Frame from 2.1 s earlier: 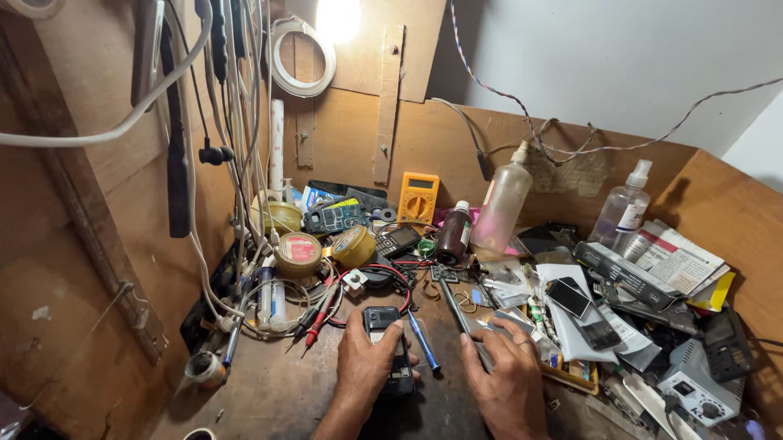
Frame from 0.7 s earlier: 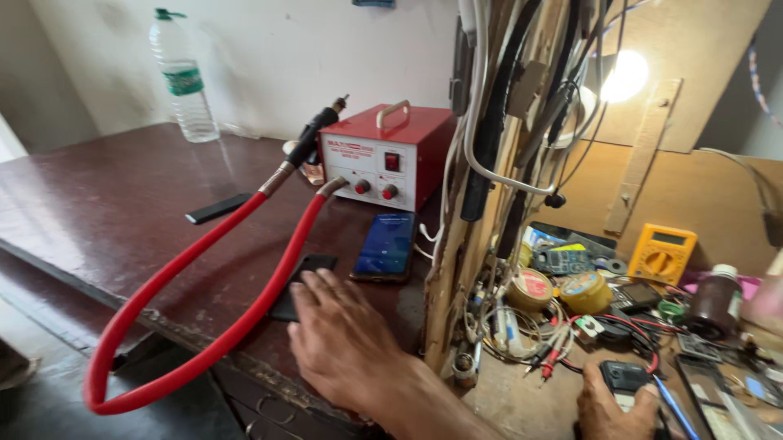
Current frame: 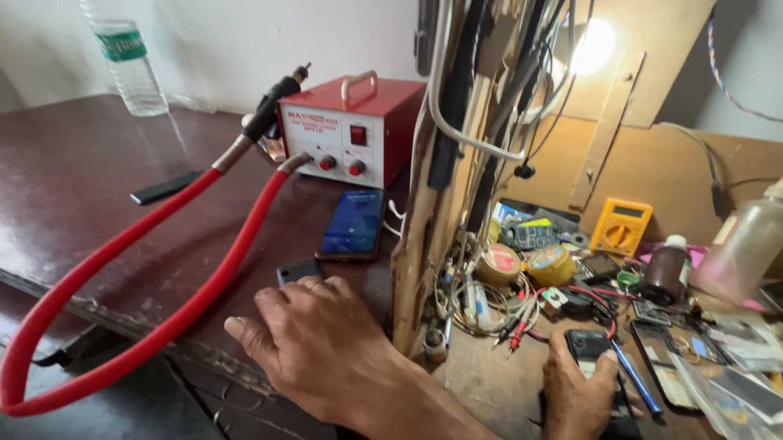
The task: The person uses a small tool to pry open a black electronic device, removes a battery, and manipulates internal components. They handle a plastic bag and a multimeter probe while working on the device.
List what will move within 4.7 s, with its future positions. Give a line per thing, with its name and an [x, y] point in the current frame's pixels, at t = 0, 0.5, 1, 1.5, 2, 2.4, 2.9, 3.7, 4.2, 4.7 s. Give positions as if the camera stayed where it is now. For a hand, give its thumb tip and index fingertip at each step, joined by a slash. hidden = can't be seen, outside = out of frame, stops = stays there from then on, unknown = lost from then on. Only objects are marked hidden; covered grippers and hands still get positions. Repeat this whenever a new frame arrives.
black mobile phone body: [596, 373] [588, 376] [578, 376] [594, 372] [597, 376] [603, 375] [593, 375] [599, 378] stops
black phone back cover: [303, 287] [297, 321] [343, 355] [680, 426] [673, 406] [649, 377] [610, 374] [602, 376] stops
left hand: [466, 312]/[446, 299] [605, 352]/[586, 329] [592, 355]/[576, 337] [562, 317]/[597, 328] [562, 328]/[580, 314] [565, 328]/[583, 314] [555, 325]/[587, 318] [563, 329]/[587, 318] [566, 326]/[586, 319] [599, 349]/[603, 339]
right hand: [237, 329]/[273, 318] [264, 415]/[272, 331] [446, 436]/[448, 364] outside/[696, 426] [734, 439]/[677, 404] [674, 414]/[670, 378] [612, 404]/[628, 366] [592, 408]/[611, 368] [591, 408]/[609, 370] [590, 412]/[619, 375]

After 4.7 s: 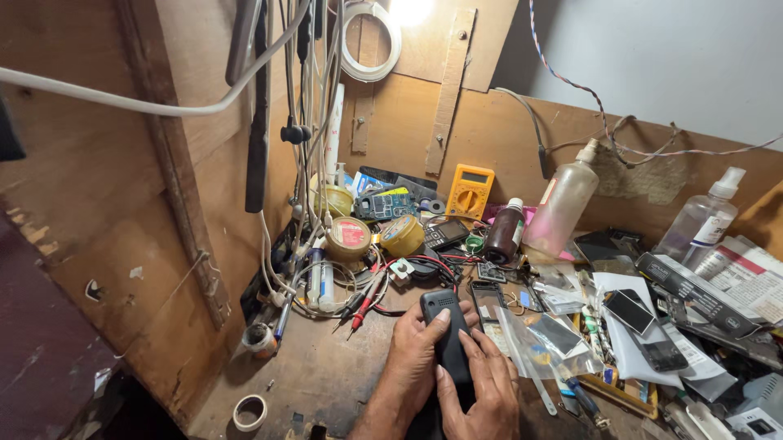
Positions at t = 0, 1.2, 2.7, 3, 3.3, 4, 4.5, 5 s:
black mobile phone body: [448, 339] [442, 332] [452, 331] [454, 332] [462, 330] [446, 324] [473, 300] [511, 297]
black phone back cover: [448, 336] [442, 329] [451, 329] [455, 330] [463, 327] [446, 321] [473, 297] [513, 295]
left hand: [447, 312]/[454, 300] [450, 312]/[451, 301] [418, 299]/[436, 280] [421, 299]/[436, 280] [450, 309]/[462, 296] [448, 308]/[450, 301] [496, 321]/[453, 286] [530, 322]/[495, 289]
right hand: [440, 372]/[464, 333] [433, 378]/[476, 339] [445, 374]/[482, 352] [449, 371]/[483, 349] [455, 364]/[491, 349] [553, 382]/[573, 373] [547, 380]/[562, 372] [557, 383]/[571, 377]

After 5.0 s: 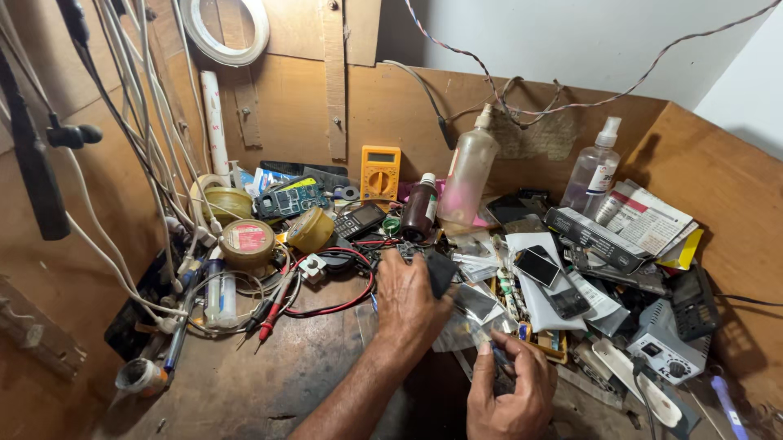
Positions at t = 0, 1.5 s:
black mobile phone body: [433, 273] [410, 286]
black phone back cover: [434, 270] [410, 284]
left hand: [454, 293]/[418, 267] [389, 356]/[386, 344]

